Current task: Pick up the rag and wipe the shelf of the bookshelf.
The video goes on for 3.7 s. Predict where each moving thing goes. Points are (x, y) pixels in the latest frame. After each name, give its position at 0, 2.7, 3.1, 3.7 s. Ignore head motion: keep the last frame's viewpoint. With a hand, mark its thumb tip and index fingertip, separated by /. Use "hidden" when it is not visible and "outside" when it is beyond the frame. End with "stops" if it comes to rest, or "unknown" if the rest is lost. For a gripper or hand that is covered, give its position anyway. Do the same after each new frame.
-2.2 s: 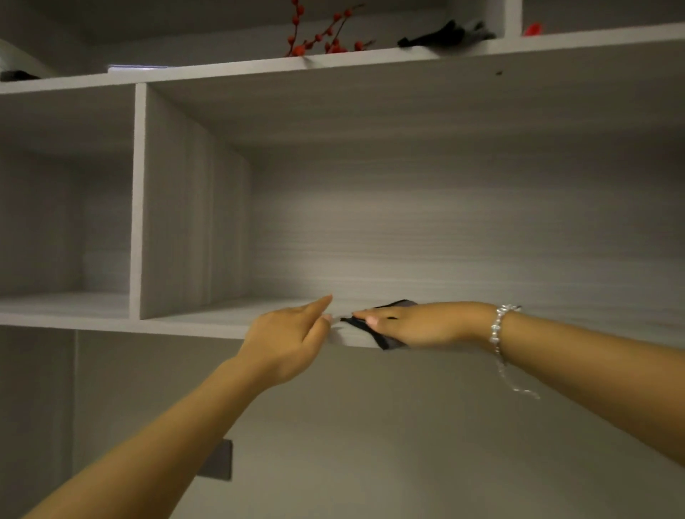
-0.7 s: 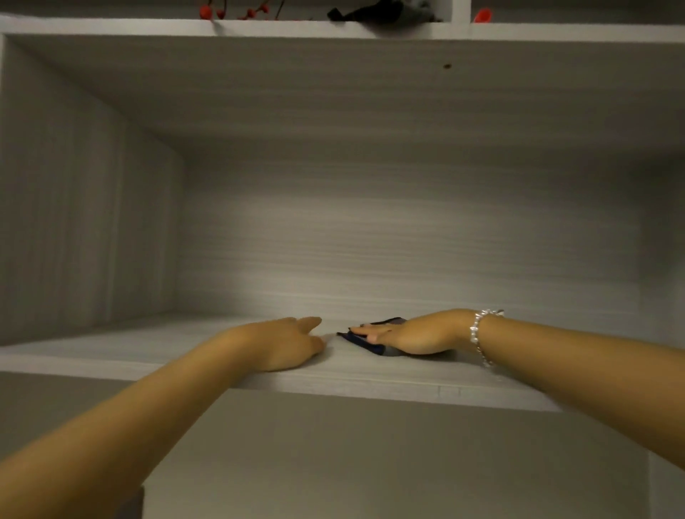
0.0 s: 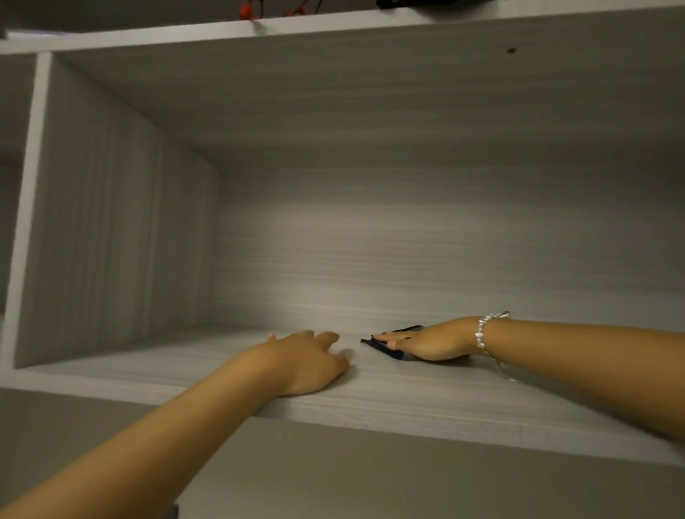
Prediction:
gray and blue rag: (398, 344) hidden (528, 363) outside
left hand: (347, 352)/(337, 329) (401, 367)/(396, 356) (402, 363)/(393, 360) (544, 395)/(522, 388)

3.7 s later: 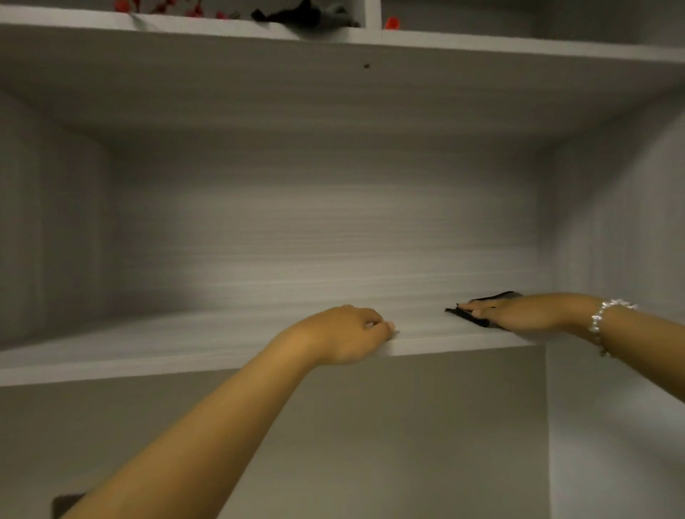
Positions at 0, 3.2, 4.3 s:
gray and blue rag: (485, 310) (466, 301) (585, 303)
left hand: (396, 322)/(389, 322) (507, 324)/(450, 305) (529, 321)/(455, 302)
right hand: (466, 312)/(454, 307) (450, 305)/(423, 302) (565, 298)/(543, 300)

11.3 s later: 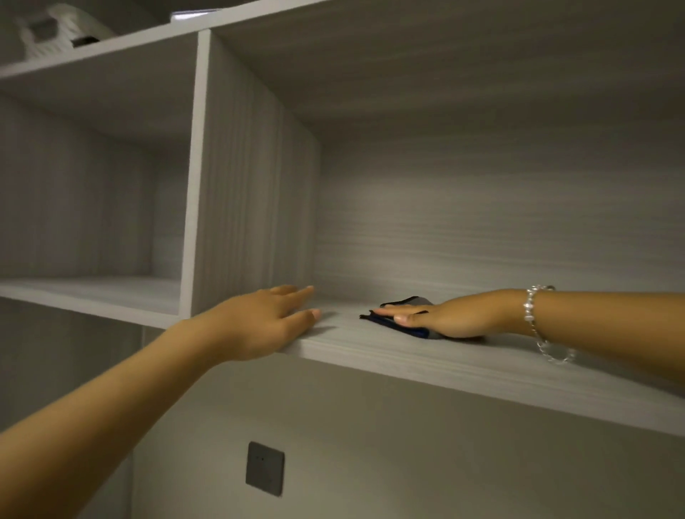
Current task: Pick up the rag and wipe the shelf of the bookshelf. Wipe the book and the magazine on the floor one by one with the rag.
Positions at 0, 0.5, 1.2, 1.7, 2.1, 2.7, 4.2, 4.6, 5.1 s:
gray and blue rag: hidden (347, 296) (302, 307) (325, 370) (494, 447) hidden hidden hidden hidden
left hand: (322, 309)/(323, 280) (312, 303)/(318, 272) (255, 313)/(257, 275) (294, 349)/(297, 307) (435, 465)/(425, 404) unknown

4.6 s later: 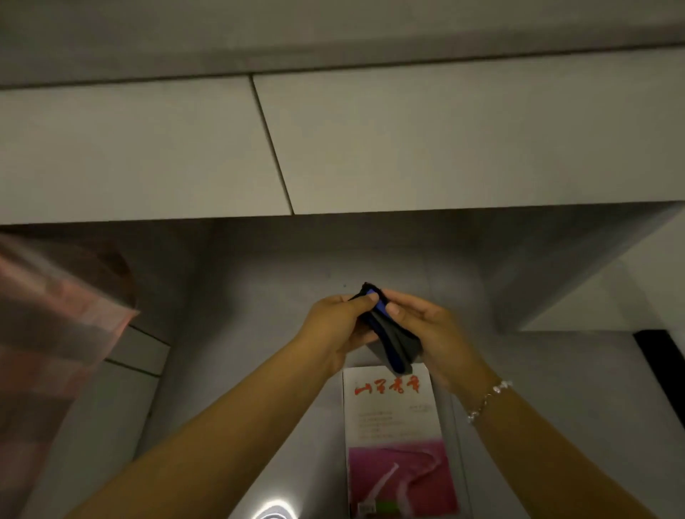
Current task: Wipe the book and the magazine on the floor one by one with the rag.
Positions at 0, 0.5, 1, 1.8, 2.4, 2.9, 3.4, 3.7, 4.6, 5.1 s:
gray and blue rag: (387, 329) (387, 351) (399, 365) (399, 377) (396, 382) (395, 399) (395, 387) (392, 388) (398, 394) (397, 384)
left hand: (378, 297)/(377, 299) (373, 334)/(376, 336) (385, 350)/(391, 353) (387, 361)/(393, 364) (390, 368)/(395, 369) (388, 377)/(391, 380) (378, 371)/(374, 371) (377, 369)/(380, 371) (368, 380)/(373, 379) (361, 384)/(347, 373)
right hand: (388, 308)/(378, 290) (389, 332)/(384, 324) (405, 353)/(401, 346) (403, 368)/(401, 362) (394, 387)/(389, 367) (388, 406)/(383, 378) (398, 369)/(389, 370) (400, 362)/(398, 364) (394, 373)/(392, 368) (384, 382)/(395, 385)

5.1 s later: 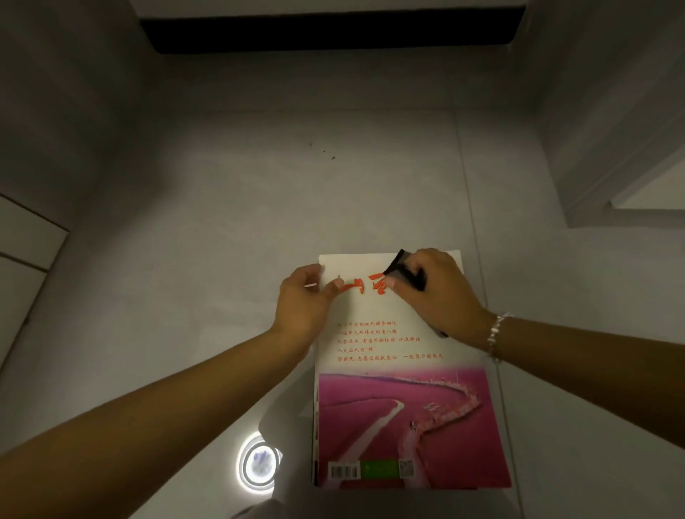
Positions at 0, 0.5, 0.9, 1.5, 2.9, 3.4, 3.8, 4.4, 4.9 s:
gray and blue rag: (410, 278) (418, 280) (388, 279) (349, 254) (382, 268) (416, 255) (415, 257) (394, 278) (419, 264)
pink and white magazine: (407, 364) (413, 365) (408, 340) stops
left hand: (346, 274)/(324, 261) (341, 291)/(345, 294) (329, 274)/(342, 275) (332, 277)/(345, 278) (330, 271)/(344, 275) (330, 283)/(340, 281) stops
right hand: (387, 275)/(407, 279) (393, 291)/(390, 256) (364, 292)/(355, 259) (334, 256)/(327, 226) (373, 290)/(358, 249) (408, 276)/(399, 243) (383, 271)/(379, 246) (372, 284)/(369, 265) (397, 272)/(394, 258)

